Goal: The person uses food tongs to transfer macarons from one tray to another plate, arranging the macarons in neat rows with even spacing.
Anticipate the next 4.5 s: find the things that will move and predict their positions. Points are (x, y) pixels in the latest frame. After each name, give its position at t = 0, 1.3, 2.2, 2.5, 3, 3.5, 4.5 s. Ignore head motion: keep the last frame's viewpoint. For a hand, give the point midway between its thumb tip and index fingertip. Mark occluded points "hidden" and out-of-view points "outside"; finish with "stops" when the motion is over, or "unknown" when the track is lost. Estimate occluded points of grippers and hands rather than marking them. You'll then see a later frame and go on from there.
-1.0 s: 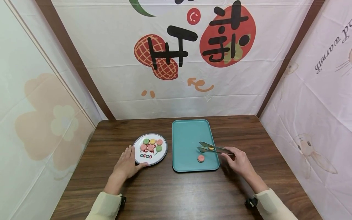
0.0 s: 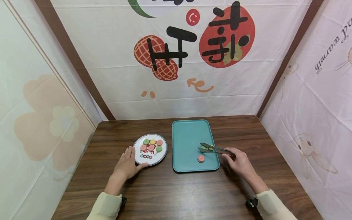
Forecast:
metal food tongs: (216, 150) (207, 146) (197, 144) (195, 144) (189, 144) (184, 144) (174, 146)
green macaron: (203, 148) (194, 143) (183, 142) (181, 142) (175, 143) (170, 143) (160, 145)
right hand: (216, 153) (207, 149) (197, 147) (195, 146) (189, 146) (184, 146) (174, 146)

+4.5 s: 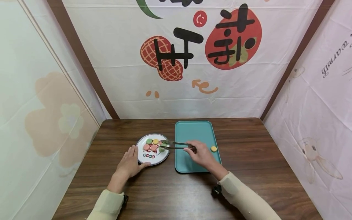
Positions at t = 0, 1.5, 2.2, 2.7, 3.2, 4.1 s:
metal food tongs: (177, 146) (163, 150) (158, 151) stops
green macaron: (163, 145) (151, 150) (146, 152) (145, 152) stops
right hand: (177, 147) (163, 150) (157, 151) stops

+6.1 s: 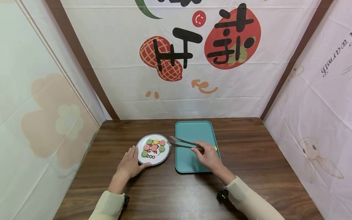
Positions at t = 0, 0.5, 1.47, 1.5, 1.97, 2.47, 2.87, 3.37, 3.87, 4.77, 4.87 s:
metal food tongs: (186, 144) (193, 143) (203, 145) (203, 146) (208, 148) (212, 151) (214, 155) (217, 157) stops
right hand: (185, 146) (192, 146) (202, 149) (202, 149) (208, 151) (213, 155) (216, 157) (218, 160) stops

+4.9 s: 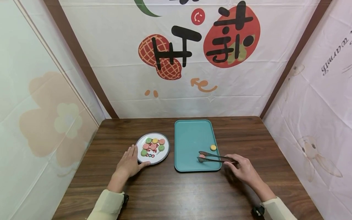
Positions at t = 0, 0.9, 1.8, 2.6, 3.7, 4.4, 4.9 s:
metal food tongs: (217, 158) (210, 154) (201, 149) (192, 147) (178, 147) (171, 149) (166, 150)
pink macaron: (202, 156) (195, 152) (187, 148) (177, 146) (164, 147) (158, 149) (154, 151)
right hand: (217, 161) (210, 157) (201, 152) (192, 150) (178, 149) (171, 150) (167, 151)

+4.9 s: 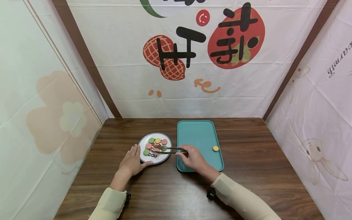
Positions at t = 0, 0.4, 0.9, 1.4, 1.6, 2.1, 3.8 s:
metal food tongs: (169, 150) (167, 151) (166, 151) (166, 151) (166, 151) (167, 150) (190, 143)
right hand: (170, 151) (167, 151) (166, 152) (165, 152) (165, 152) (166, 151) (188, 146)

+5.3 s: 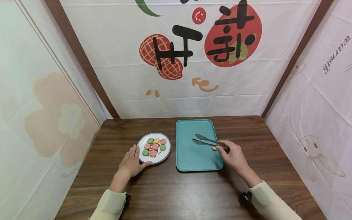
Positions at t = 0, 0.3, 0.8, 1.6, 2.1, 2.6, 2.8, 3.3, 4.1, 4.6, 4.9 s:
metal food tongs: (211, 142) (214, 143) (221, 146) (227, 149) (228, 149) (227, 149) (227, 150) (227, 150) (223, 149) (217, 148) (212, 147)
yellow macaron: (215, 148) (215, 148) (215, 148) (215, 148) (215, 148) (215, 146) (215, 146) (215, 146) (210, 145) (204, 144) (200, 143)
right hand: (210, 145) (213, 146) (221, 149) (226, 152) (226, 153) (227, 153) (227, 154) (227, 154) (223, 153) (217, 151) (213, 151)

